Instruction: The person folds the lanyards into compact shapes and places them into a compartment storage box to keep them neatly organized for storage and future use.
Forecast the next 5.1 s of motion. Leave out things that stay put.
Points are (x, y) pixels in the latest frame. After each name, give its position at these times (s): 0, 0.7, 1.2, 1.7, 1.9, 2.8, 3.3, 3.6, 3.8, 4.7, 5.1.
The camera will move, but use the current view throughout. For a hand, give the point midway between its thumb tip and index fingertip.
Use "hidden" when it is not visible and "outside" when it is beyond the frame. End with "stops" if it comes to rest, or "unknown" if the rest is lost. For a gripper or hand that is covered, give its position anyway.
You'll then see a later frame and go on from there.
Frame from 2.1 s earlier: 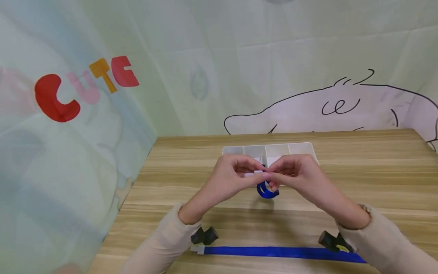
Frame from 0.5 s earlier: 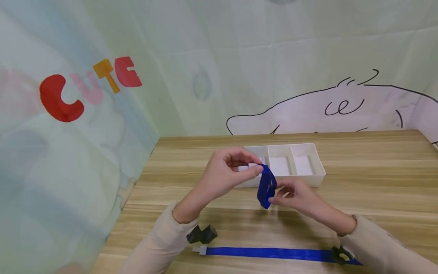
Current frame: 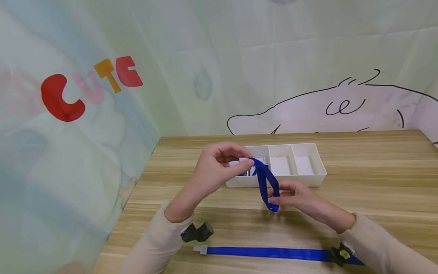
blue lanyard with white clip: (266, 181) (260, 174) (266, 174) (267, 176) (267, 178) (266, 184) (267, 183) (268, 184) (268, 184) (266, 177) (267, 178)
left hand: (243, 160) (220, 157) (217, 165) (216, 171) (217, 172) (215, 173) (218, 177) (219, 178) (219, 177) (218, 175) (224, 173)
right hand: (261, 197) (283, 189) (299, 176) (299, 178) (302, 182) (300, 191) (302, 190) (304, 186) (299, 183) (298, 178) (296, 179)

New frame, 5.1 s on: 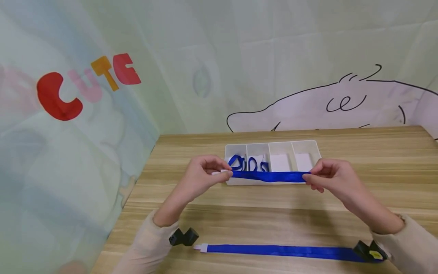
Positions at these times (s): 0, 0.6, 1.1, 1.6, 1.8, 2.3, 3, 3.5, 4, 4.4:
blue lanyard with white clip: (267, 177) (271, 175) (269, 172) (267, 170) (267, 169) (265, 169) (265, 165) (265, 168) stops
left hand: (223, 172) (239, 172) (253, 173) (256, 172) (256, 171) (255, 169) (255, 172) (253, 173) (248, 170) (247, 168)
right hand: (296, 177) (285, 175) (269, 175) (259, 174) (258, 174) (257, 171) (257, 173) (256, 174) (267, 165) (265, 169)

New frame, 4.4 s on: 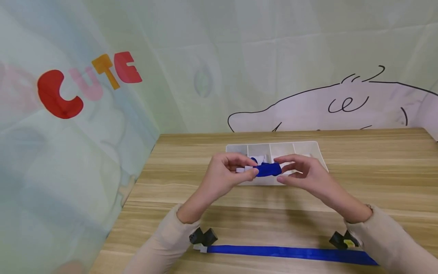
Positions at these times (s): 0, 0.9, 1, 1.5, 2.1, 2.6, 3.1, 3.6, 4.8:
right hand: (267, 169) (270, 175) (271, 174) (274, 173) (271, 181) (275, 176) (277, 176) (276, 175) (278, 166)

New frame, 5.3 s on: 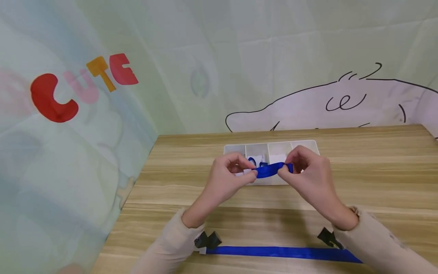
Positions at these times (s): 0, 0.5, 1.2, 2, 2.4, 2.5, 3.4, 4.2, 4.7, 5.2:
blue lanyard with white clip: (270, 170) (269, 167) (266, 165) (265, 163) (266, 165) (265, 166) (266, 172) (267, 175) (271, 165) (279, 157)
left hand: (247, 170) (250, 170) (254, 168) (256, 167) (257, 171) (256, 172) (256, 174) (257, 170) (234, 150) (220, 148)
right hand: (275, 166) (271, 168) (259, 169) (262, 167) (261, 170) (260, 169) (258, 175) (256, 175) (263, 167) (269, 157)

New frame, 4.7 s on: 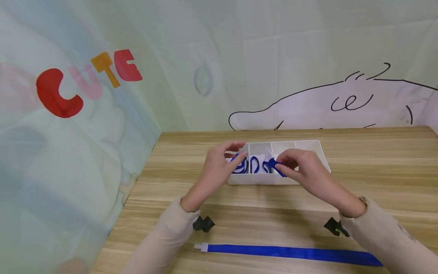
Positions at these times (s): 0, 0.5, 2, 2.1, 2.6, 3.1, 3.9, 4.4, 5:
blue lanyard with white clip: (275, 164) (283, 157) (281, 158) (281, 159) (280, 162) stops
left hand: (238, 149) (224, 147) (220, 151) stops
right hand: (266, 167) (273, 157) (274, 160) (273, 161) (274, 161) (273, 163) (273, 160) (283, 152) (289, 154)

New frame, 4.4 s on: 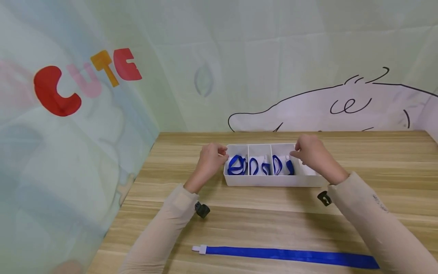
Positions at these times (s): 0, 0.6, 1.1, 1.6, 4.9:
left hand: (220, 152) (219, 149) (219, 154) (218, 172) (198, 248)
right hand: (283, 154) (289, 156) (299, 170) (312, 187) (371, 255)

